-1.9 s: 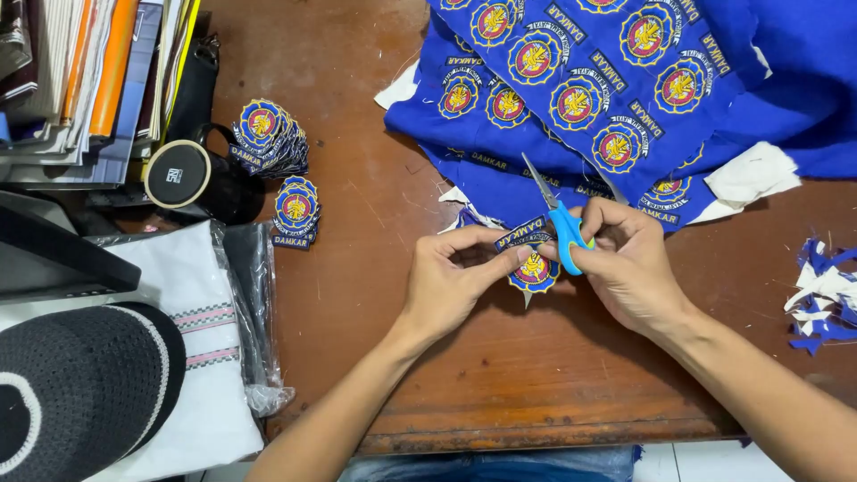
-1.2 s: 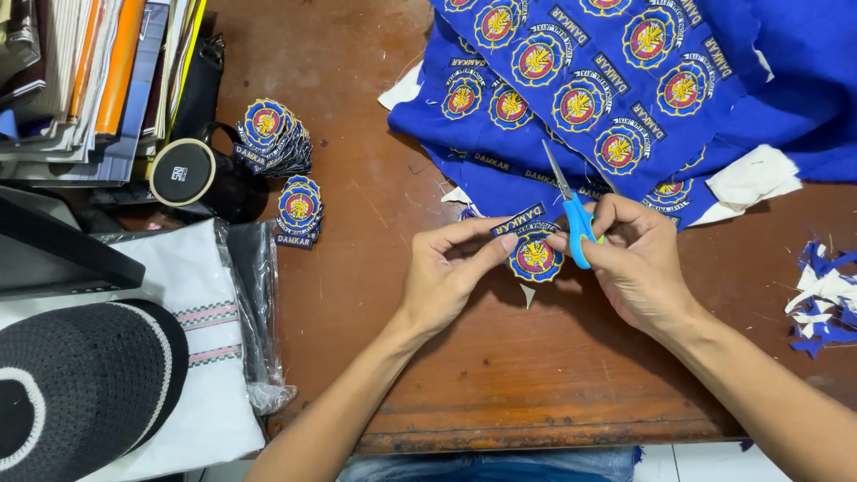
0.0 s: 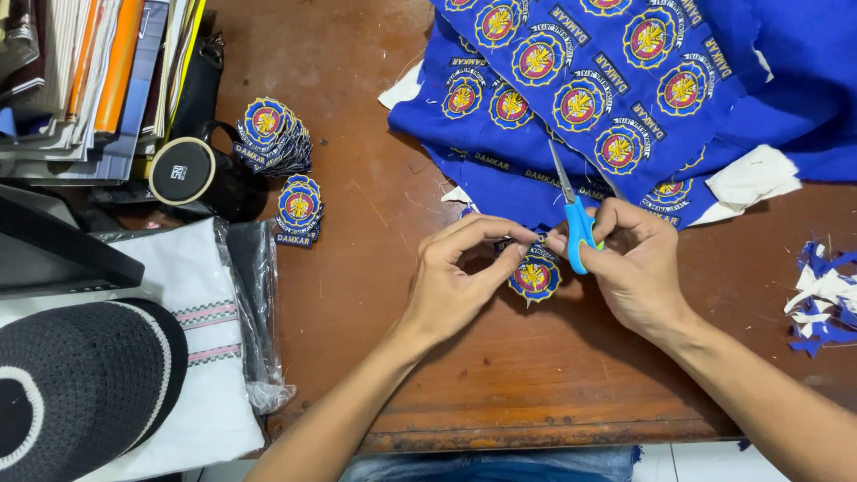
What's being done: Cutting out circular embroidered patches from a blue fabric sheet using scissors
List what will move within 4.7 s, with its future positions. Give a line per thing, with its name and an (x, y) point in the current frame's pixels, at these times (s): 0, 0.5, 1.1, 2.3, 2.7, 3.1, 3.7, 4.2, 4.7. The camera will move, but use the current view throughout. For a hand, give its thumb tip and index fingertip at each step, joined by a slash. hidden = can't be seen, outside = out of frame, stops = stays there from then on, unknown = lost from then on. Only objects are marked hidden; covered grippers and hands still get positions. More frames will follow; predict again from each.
blue-handled scissors: (573, 210) (568, 210) (565, 211) (574, 207) (542, 259) (540, 259) (540, 256) (557, 225) (569, 214)
round embroidered DAMKAR patch: (533, 270) (532, 266) (530, 273) (519, 269) (485, 246) (486, 244) (487, 241) (514, 260) (529, 241)
left hand: (524, 245)/(530, 231) (529, 246)/(533, 240) (532, 247)/(535, 246) (525, 236)/(523, 234) (486, 209)/(483, 208) (488, 211)/(486, 211) (488, 210)/(488, 210) (514, 232)/(512, 225) (475, 214)/(449, 193)
right hand: (550, 246)/(587, 255) (547, 246)/(579, 252) (541, 250)/(577, 254) (544, 241)/(575, 259) (549, 286)/(567, 321) (547, 281)/(564, 320) (548, 278)/(568, 316) (550, 260)/(585, 273) (561, 254)/(586, 252)

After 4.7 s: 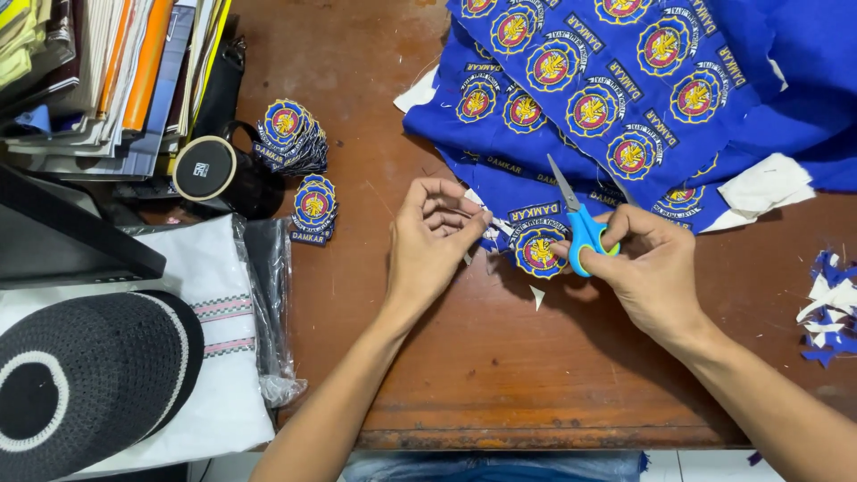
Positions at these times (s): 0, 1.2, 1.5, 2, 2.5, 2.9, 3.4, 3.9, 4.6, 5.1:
round embroidered DAMKAR patch: (540, 245) (529, 259) (532, 259) (528, 257) (532, 256) stops
left hand: (487, 216)/(461, 196) (537, 252)/(540, 235) (542, 251)/(540, 243) (535, 244)/(535, 245) (541, 251)/(540, 241) (539, 248)/(540, 241) (536, 244)/(534, 238) (547, 249)/(548, 241) (542, 245)/(540, 240) (539, 245)/(542, 240)
right hand: (571, 258)/(596, 257) (557, 253)/(592, 254) (563, 263)/(585, 261) (559, 260)/(584, 261) (559, 263)/(579, 262) (558, 268)/(584, 266) (559, 262)/(582, 259) (560, 257)/(582, 256) (559, 258)/(580, 259) (553, 258)/(579, 262)

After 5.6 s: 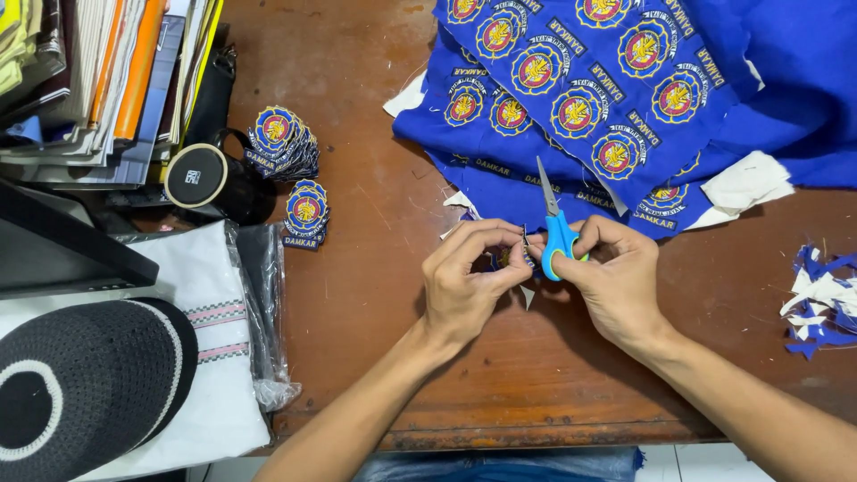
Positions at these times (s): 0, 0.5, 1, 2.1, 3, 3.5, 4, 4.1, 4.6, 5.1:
blue-handled scissors: (556, 222) (556, 210) (521, 179) (535, 193) (520, 207) (523, 204) (522, 208) (522, 207) (520, 207) (528, 202)
round embroidered DAMKAR patch: (522, 253) (511, 244) (470, 243) (484, 256) (474, 263) (473, 262) (474, 263) (475, 262) (475, 260) (492, 227)
left hand: (522, 243)/(519, 241) (521, 246)/(518, 224) (485, 228)/(479, 210) (499, 239)/(494, 228) (489, 249)/(488, 236) (489, 246)/(489, 232) (489, 248)/(489, 234) (489, 247)/(489, 235) (489, 247)/(489, 233) (485, 225)/(475, 211)
right hand: (535, 265)/(556, 266) (533, 244)/(569, 251) (493, 220)/(539, 219) (508, 232)/(547, 232) (502, 244)/(539, 239) (508, 239)/(547, 237) (507, 246)/(545, 241) (508, 244)/(546, 240) (506, 245)/(541, 240) (510, 235)/(546, 235)

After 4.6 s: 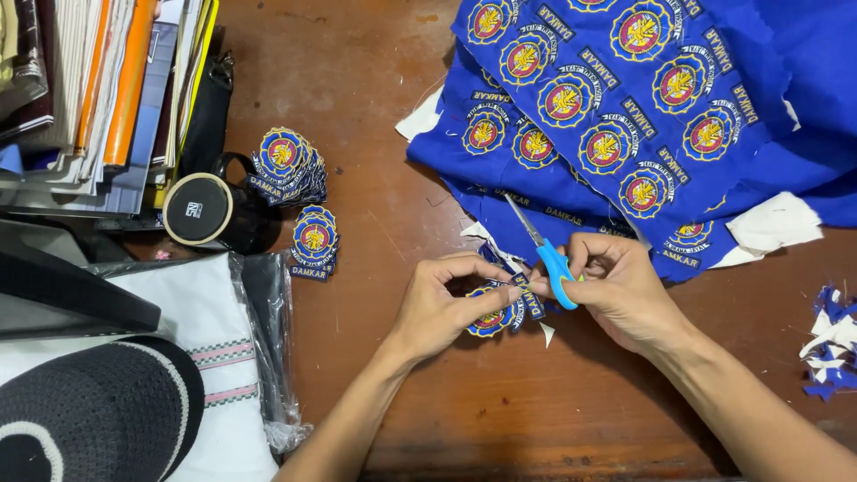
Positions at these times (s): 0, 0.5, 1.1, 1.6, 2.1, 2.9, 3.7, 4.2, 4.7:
round embroidered DAMKAR patch: (499, 307) (520, 276) (530, 280) (532, 279) (526, 281) (527, 280) (516, 269) (494, 276) (486, 286)
left hand: (515, 295)/(514, 279) (515, 278)/(506, 265) (526, 285)/(526, 274) (521, 281)/(527, 275) (518, 279)/(519, 276) (518, 279)/(519, 275) (500, 280)/(497, 285) unknown
right hand: (532, 291)/(570, 289) (536, 281)/(574, 282) (546, 294)/(572, 289) (548, 289)/(573, 290) (541, 294)/(564, 293) (542, 290)/(566, 291) (541, 273)/(579, 280) (541, 278)/(576, 278) (530, 286)/(563, 286)

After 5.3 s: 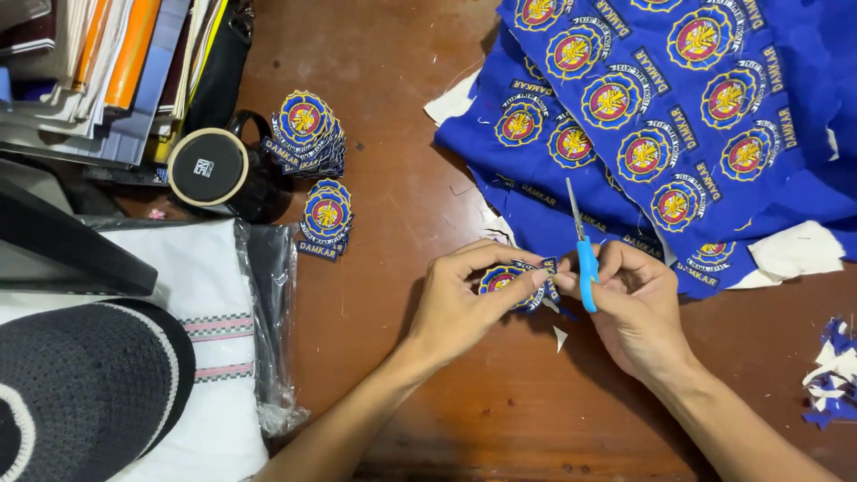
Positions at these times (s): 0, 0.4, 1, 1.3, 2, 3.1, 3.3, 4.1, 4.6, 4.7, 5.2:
blue-handled scissors: (584, 249) (561, 266) (554, 259) (553, 258) (553, 257) (553, 260) (555, 259) (569, 256) (582, 245) (586, 245) (580, 257)
round embroidered DAMKAR patch: (514, 285) (483, 255) (476, 253) (474, 253) (473, 253) (474, 254) (474, 254) (475, 255) (515, 278) (520, 275) (545, 261)
left hand: (545, 281)/(541, 258) (505, 240)/(506, 230) (497, 236)/(502, 222) (496, 237)/(501, 222) (497, 237)/(499, 224) (498, 239)/(500, 226) (498, 239)/(502, 227) (498, 241)/(502, 232) (548, 278)/(545, 238) (548, 275)/(540, 241) (557, 279)/(557, 271)
right hand: (560, 281)/(596, 295) (559, 291)/(575, 290) (565, 279)/(595, 274) (562, 279)/(592, 274) (562, 280)/(594, 272) (563, 281)/(592, 276) (564, 281)/(592, 276) (577, 280)/(605, 278) (556, 286)/(598, 282) (561, 284)/(601, 280) (573, 289)/(609, 290)

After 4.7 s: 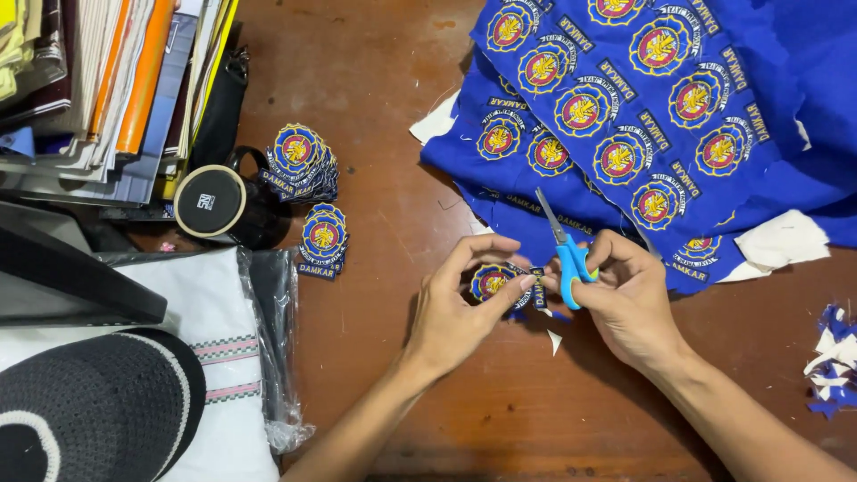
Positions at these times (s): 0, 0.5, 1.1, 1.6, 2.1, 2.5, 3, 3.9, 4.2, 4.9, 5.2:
blue-handled scissors: (566, 250) (564, 262) (564, 259) (564, 255) (560, 257) (560, 260) (531, 301) (532, 298) (534, 293) (552, 275) (552, 259)
round embroidered DAMKAR patch: (503, 284) (527, 268) (525, 278) (504, 292) (502, 304) (481, 284) (454, 275) (459, 277) (461, 276) (459, 272) (491, 290)
left hand: (528, 282)/(518, 250) (537, 285)/(535, 277) (527, 280)/(529, 276) (530, 287)/(529, 280) (526, 292)/(525, 282) (506, 272)/(501, 264) (473, 258)/(469, 257) (474, 259)/(472, 261) (474, 255)/(474, 258) (474, 262)/(475, 261) (516, 278)/(515, 271)
right hand: (546, 290)/(583, 283) (560, 294)/(594, 292) (559, 297)/(586, 290) (543, 294)/(579, 288) (537, 293)/(576, 288) (539, 295)/(570, 307) (544, 330)/(562, 358) (540, 325)/(560, 351) (545, 316)/(564, 347) (557, 302)/(577, 331) (533, 290)/(569, 308)

